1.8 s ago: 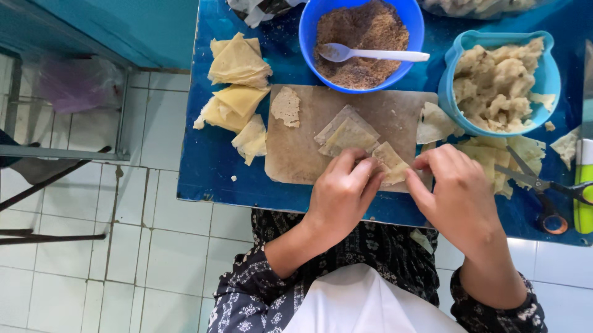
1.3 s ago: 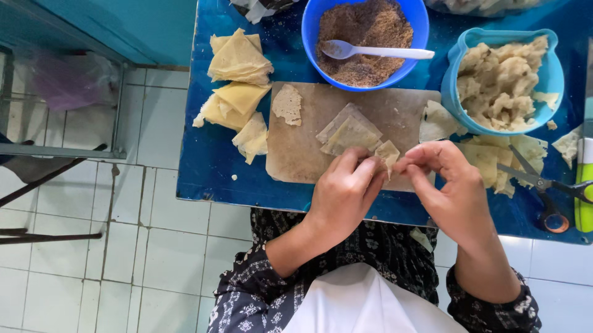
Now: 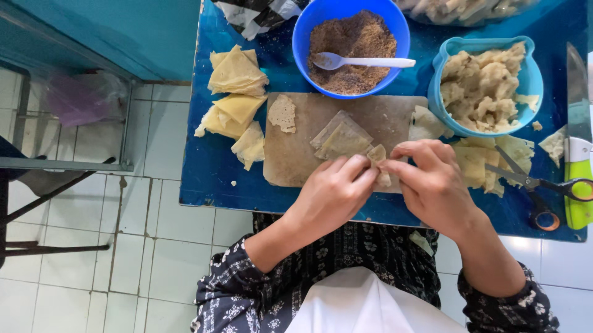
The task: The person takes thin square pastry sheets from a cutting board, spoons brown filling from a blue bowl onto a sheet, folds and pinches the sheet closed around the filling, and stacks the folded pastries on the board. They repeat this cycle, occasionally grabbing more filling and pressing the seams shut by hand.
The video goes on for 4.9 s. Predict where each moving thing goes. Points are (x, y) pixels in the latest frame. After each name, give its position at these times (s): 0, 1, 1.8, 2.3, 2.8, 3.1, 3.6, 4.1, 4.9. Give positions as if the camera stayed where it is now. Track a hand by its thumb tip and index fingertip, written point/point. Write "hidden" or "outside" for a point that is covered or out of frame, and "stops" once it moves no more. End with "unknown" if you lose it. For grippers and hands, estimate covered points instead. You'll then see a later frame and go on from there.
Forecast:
thin pale pastry sheet: (378, 162) (377, 158) (375, 152) (385, 178) (386, 176) (384, 170) (381, 160) (408, 125) hidden
left hand: (367, 187)/(374, 172) (373, 173)/(369, 168) (369, 157)/(362, 152) (378, 195)/(381, 183) (374, 186)/(375, 175) (368, 190)/(380, 162) (360, 176)/(366, 147) (325, 158)/(319, 131) (328, 137)/(323, 131)
right hand: (403, 173)/(386, 163) (387, 175)/(387, 167) (384, 164)/(386, 156) (390, 194)/(392, 183) (389, 191)/(392, 178) (390, 188)/(390, 162) (388, 167)/(390, 158) (422, 131)/(425, 126) (384, 172)/(371, 156)

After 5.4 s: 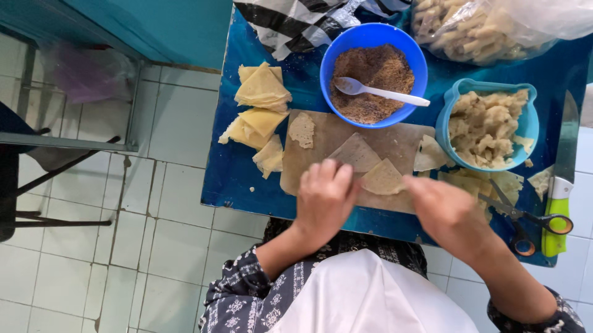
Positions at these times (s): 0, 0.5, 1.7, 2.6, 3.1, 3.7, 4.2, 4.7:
white plastic spoon: (378, 93) (379, 83) (413, 94) (430, 104) (416, 202) (421, 182) (380, 92) (380, 92)
left hand: (355, 180)/(348, 166) (372, 184)/(368, 182) (367, 185)/(365, 177) (358, 188)/(358, 180) (357, 190)/(356, 174) (366, 190)/(368, 170) (371, 192)/(369, 184) (371, 194)/(367, 187)
right hand: (420, 193)/(414, 175) (403, 80)/(409, 70) (445, 84)/(433, 86) (475, 98)/(462, 100) (443, 211)/(440, 203) (435, 203)/(442, 198) (423, 120)/(430, 114) (396, 193)/(398, 186)

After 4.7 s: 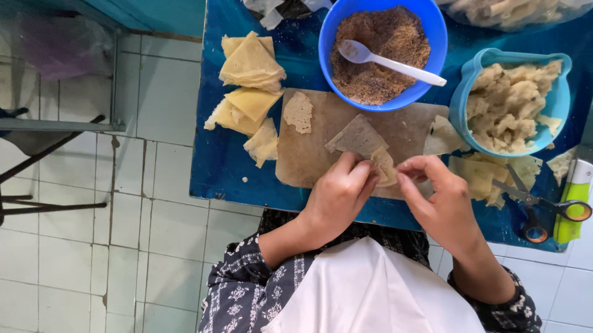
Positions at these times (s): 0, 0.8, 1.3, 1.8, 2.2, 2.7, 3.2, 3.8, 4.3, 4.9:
left hand: (375, 178)/(371, 171) (367, 192)/(373, 177) (371, 177)/(369, 170) (369, 181)/(364, 177) (365, 178)/(368, 164) (373, 184)/(385, 166) (365, 190)/(372, 171) (341, 151)/(344, 126) (347, 143)/(336, 126) (353, 147)/(350, 132)
right hand: (402, 176)/(404, 168) (391, 182)/(391, 175) (386, 178)/(386, 168) (384, 182)/(387, 172) (381, 186)/(382, 174) (384, 184)/(390, 172) (384, 184)/(387, 167) (382, 164)/(386, 155) outside (401, 171)/(390, 153)

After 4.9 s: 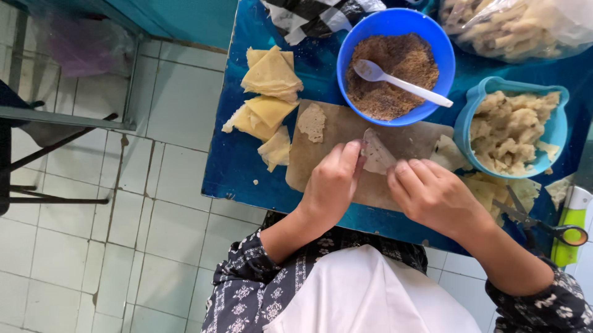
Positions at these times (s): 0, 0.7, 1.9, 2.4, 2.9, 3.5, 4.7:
white plastic spoon: (400, 83) (400, 83) (431, 84) (449, 99) (400, 201) (436, 165) (413, 70)
translucent speckled pastry sheet: (375, 154) (369, 173) (363, 175) (363, 176) (358, 177) (362, 180) (355, 168)
left hand: (360, 160)/(359, 146) (352, 171)/(351, 156) (348, 173)/(345, 166) (346, 174)/(344, 167) (344, 178)/(344, 164) (353, 182)/(357, 163) (356, 184)/(353, 170)
right hand: (405, 186)/(395, 169) (453, 110)/(470, 94) (462, 77)/(444, 83) (490, 95)/(472, 98) (415, 213)/(412, 204) (472, 174)/(457, 170) (378, 185)/(381, 173)

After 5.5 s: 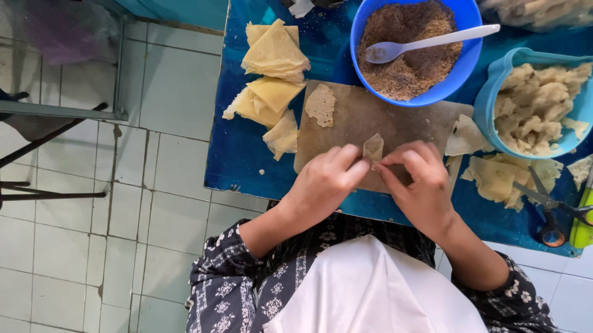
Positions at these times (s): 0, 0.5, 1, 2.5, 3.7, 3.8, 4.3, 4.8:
translucent speckled pastry sheet: (373, 151) (373, 150) (376, 149) (375, 131) hidden hidden hidden hidden
stack of yellow pastry sheets: (274, 94) (274, 94) (274, 94) (274, 94) (274, 94) (274, 94) (270, 91) (304, 137)
left hand: (357, 177)/(365, 163) (360, 160)/(365, 152) (365, 169)/(365, 160) (346, 146)/(355, 106) (283, 132)/(278, 115) (263, 114)/(252, 98) (256, 97)/(250, 89) (268, 120)/(311, 102)
right hand: (381, 167)/(386, 162) (380, 168)/(380, 159) (380, 168)/(380, 158) (383, 147)/(382, 124) (492, 40)/(490, 12) (399, 83)/(386, 65) (266, 68)/(269, 60) (332, 154)/(318, 133)

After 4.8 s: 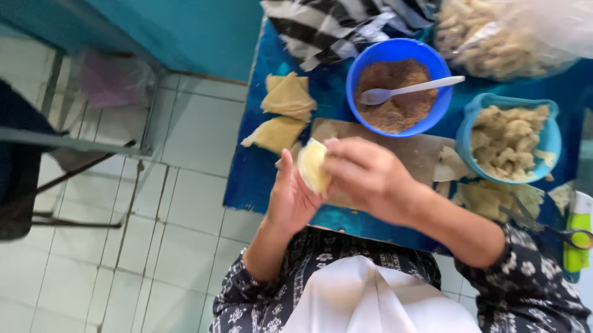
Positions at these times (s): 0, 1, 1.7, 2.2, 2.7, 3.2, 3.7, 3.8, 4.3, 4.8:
stack of yellow pastry sheets: (313, 166) (352, 187) (348, 182) (334, 168) (356, 176) (360, 183) (349, 194) (355, 198) (345, 191) (347, 168)
thin pale pastry sheet: hidden (399, 180) (380, 177) (367, 157) stops
thin pale pastry sheet: hidden hidden hidden hidden hidden (381, 180) (379, 186) (379, 188) (377, 194) (366, 171)
left hand: (283, 153)/(319, 139) (355, 182)/(362, 171) (361, 181)/(356, 172) (324, 161)/(339, 138) (340, 173)/(361, 144) (351, 171)/(365, 153) (360, 190)/(365, 179) (356, 188)/(359, 180) (361, 189)/(362, 182) (353, 168)/(347, 165)
right hand: (337, 180)/(324, 162) (402, 194)/(404, 187) (392, 175)/(392, 168) (379, 162)/(380, 154) (360, 195)/(366, 177) (401, 180)/(393, 178) (379, 221)/(367, 204) (390, 213)/(387, 194) (394, 181)/(393, 178) (376, 167)/(381, 162)

